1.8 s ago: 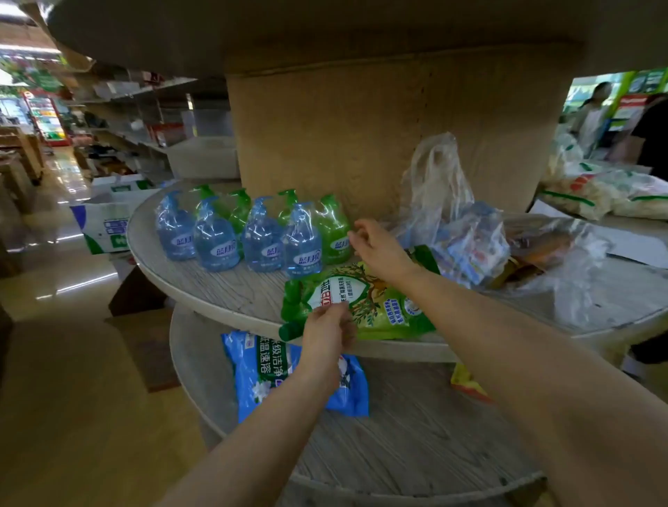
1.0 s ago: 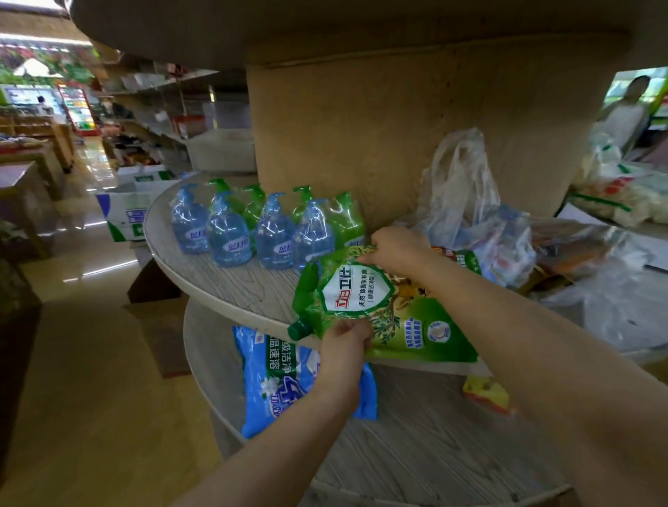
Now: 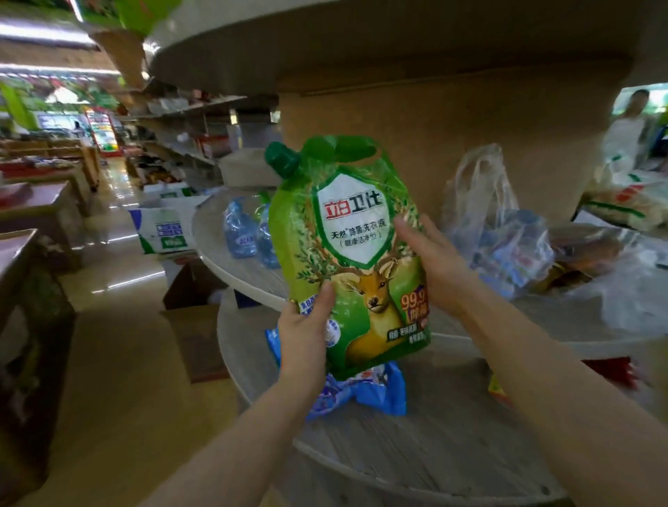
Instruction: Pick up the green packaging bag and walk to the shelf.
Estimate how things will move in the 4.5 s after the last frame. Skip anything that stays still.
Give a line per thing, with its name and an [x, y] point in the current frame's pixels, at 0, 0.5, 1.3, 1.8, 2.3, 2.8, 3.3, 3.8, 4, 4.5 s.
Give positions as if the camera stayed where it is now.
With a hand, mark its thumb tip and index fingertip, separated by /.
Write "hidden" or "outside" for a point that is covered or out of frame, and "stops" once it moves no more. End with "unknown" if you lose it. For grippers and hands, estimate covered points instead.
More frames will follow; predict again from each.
green detergent pouch with deer print: [355, 256] [220, 382] hidden hidden hidden hidden hidden hidden hidden hidden
left hand: [331, 282]/[329, 276] [131, 464]/[169, 485] unknown
right hand: [390, 219]/[391, 213] [255, 301]/[247, 299] unknown

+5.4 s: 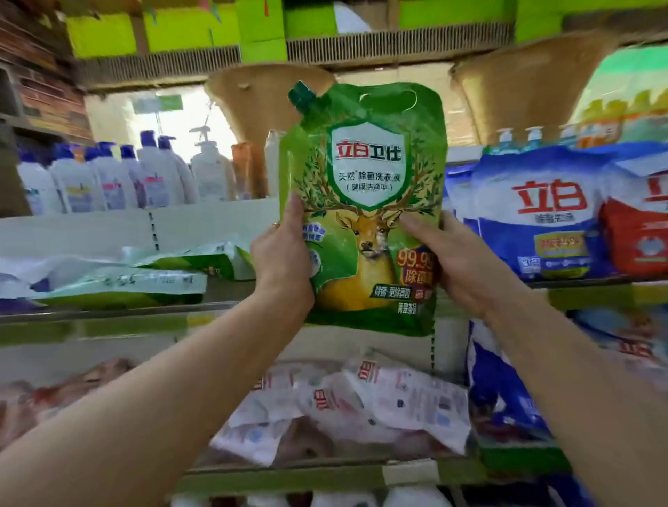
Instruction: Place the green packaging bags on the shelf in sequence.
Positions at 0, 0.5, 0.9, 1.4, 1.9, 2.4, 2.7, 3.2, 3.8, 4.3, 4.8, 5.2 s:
green detergent pouch with deer print: [367, 209] [372, 146] [370, 156] [370, 187] [374, 215] stops
green detergent pouch with deer print: hidden [392, 275] [392, 275] [392, 275] [392, 275] [390, 284] [391, 263] [374, 213] [381, 221] [383, 220] [387, 213] [387, 213]
green detergent pouch with deer print: hidden [314, 281] [314, 281] [314, 281] [314, 281] [314, 281] [314, 281] [314, 281] [314, 281] [314, 281] [314, 281] [291, 283]
left hand: [298, 193]/[312, 226] [337, 150]/[349, 175] [344, 169]/[345, 179] [346, 195]/[347, 198] [350, 230]/[346, 234] [337, 245]/[329, 248] [325, 237]/[326, 242] [344, 235]/[337, 225] [366, 246]/[365, 245] [367, 246]/[365, 234] [301, 239]/[305, 230] [238, 271]/[244, 269]
right hand: [394, 218]/[395, 214] [423, 142]/[416, 150] [415, 155]/[419, 155] [400, 183]/[404, 181] [394, 220]/[402, 226] [352, 275]/[348, 251] [372, 262]/[355, 245] [398, 182]/[393, 180] [414, 210]/[406, 224] [411, 211]/[407, 224] [318, 232]/[316, 228] [253, 260]/[264, 256]

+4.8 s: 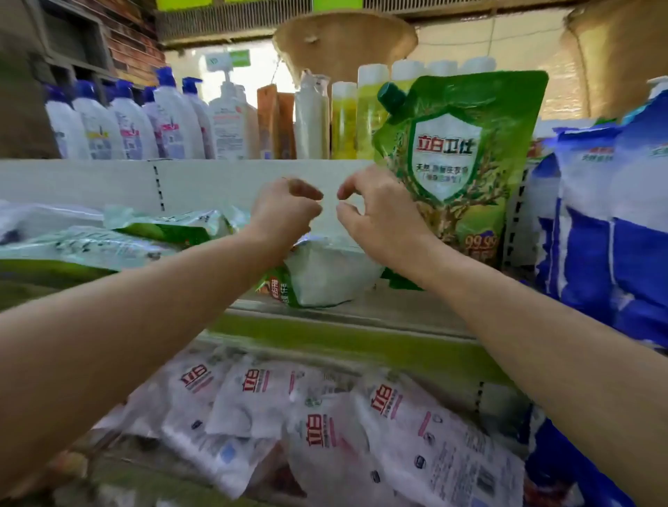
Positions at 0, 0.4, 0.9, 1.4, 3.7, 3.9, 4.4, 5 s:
green detergent pouch with deer print: [318, 272] [294, 269] [284, 269] [340, 182] [324, 185] [313, 180] [299, 178] [299, 178]
left hand: [316, 208]/[324, 194] [230, 242]/[235, 242] [225, 228]/[229, 248] [312, 204]/[324, 236] [319, 247]/[308, 215] [302, 231]/[304, 211] [143, 203]/[160, 189] [98, 212]/[100, 206]
right hand: [336, 200]/[337, 194] [244, 231]/[267, 225] [255, 249]/[266, 253] [352, 153]/[340, 157] [339, 210]/[356, 165] [327, 195]/[340, 164] [171, 181]/[190, 168] [136, 202]/[148, 204]

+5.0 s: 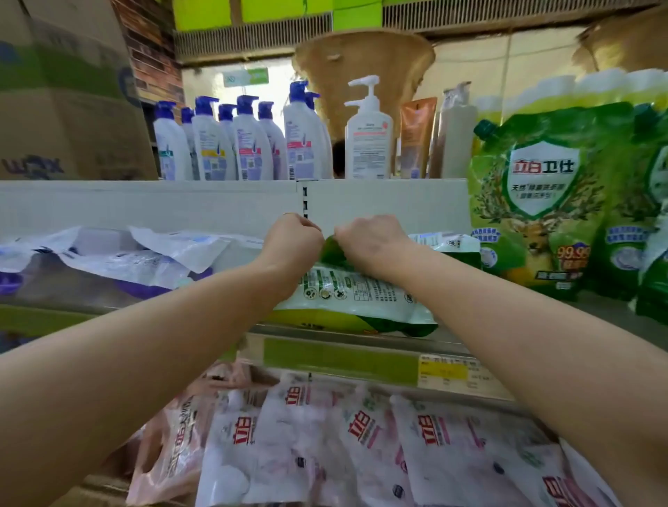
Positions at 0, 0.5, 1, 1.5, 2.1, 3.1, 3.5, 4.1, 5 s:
green detergent pouch with deer print: [655, 272] [655, 272] [655, 272] [655, 272] [655, 272] outside outside outside outside
green detergent pouch with deer print: [417, 251] [438, 197] [526, 216] [538, 212] [565, 211] [583, 205] stops
left hand: [311, 244]/[323, 238] [394, 256]/[370, 250] [486, 275]/[466, 246] [502, 299]/[449, 254] [545, 280]/[519, 264] outside outside outside [597, 310]/[594, 219]
right hand: [342, 231]/[344, 232] [485, 129]/[471, 148] [631, 139]/[599, 146] [622, 110]/[632, 97] [568, 251]/[592, 235] outside outside outside outside

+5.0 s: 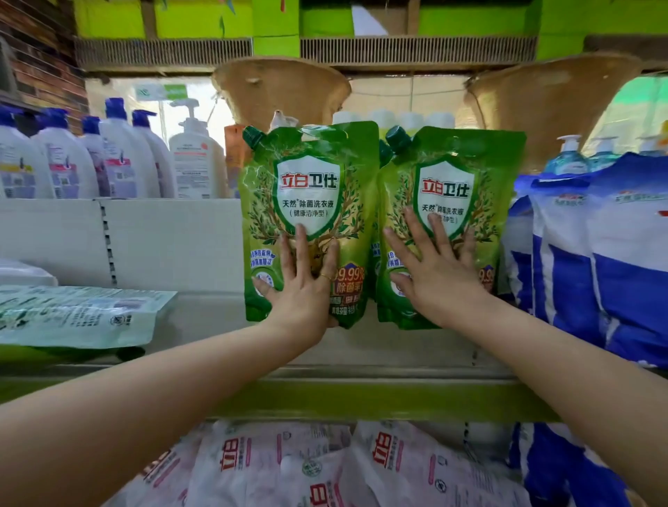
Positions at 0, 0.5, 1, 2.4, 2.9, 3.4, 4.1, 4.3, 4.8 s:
green detergent pouch with deer print: [73, 322] [73, 322] [73, 322] [180, 284] [234, 227] [240, 234] [254, 227] stops
left hand: [340, 317]/[333, 235] [335, 300]/[325, 238] [174, 272]/[181, 242] outside [109, 264]/[92, 249] [154, 290]/[161, 279] [139, 303]/[134, 299] [135, 301]/[138, 300] [121, 297]/[140, 292]
right hand: [390, 266]/[385, 221] [375, 268]/[380, 228] [205, 230]/[215, 221] outside/[21, 262] [153, 171]/[142, 182] [189, 178]/[212, 199] [197, 247]/[230, 257] [196, 247]/[233, 258] [219, 235]/[226, 246]

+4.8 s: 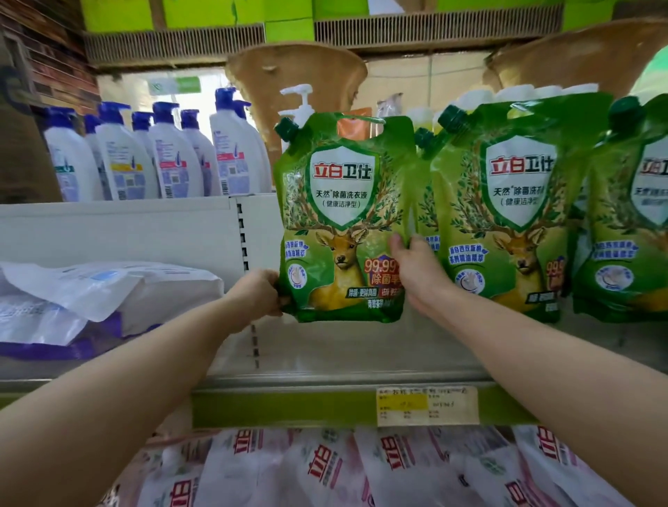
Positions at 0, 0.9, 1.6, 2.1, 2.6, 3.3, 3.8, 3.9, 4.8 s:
green detergent pouch with deer print: [344, 217] [334, 220] [411, 210] outside outside outside outside outside outside
left hand: [282, 298]/[292, 292] [314, 291]/[298, 289] [371, 266]/[363, 278] [638, 253]/[604, 266] outside outside outside/[588, 249] outside/[586, 250] [402, 286]/[396, 270]
right hand: [390, 230]/[385, 240] [384, 248]/[386, 256] [465, 229]/[447, 239] outside outside outside outside outside [485, 206]/[468, 188]

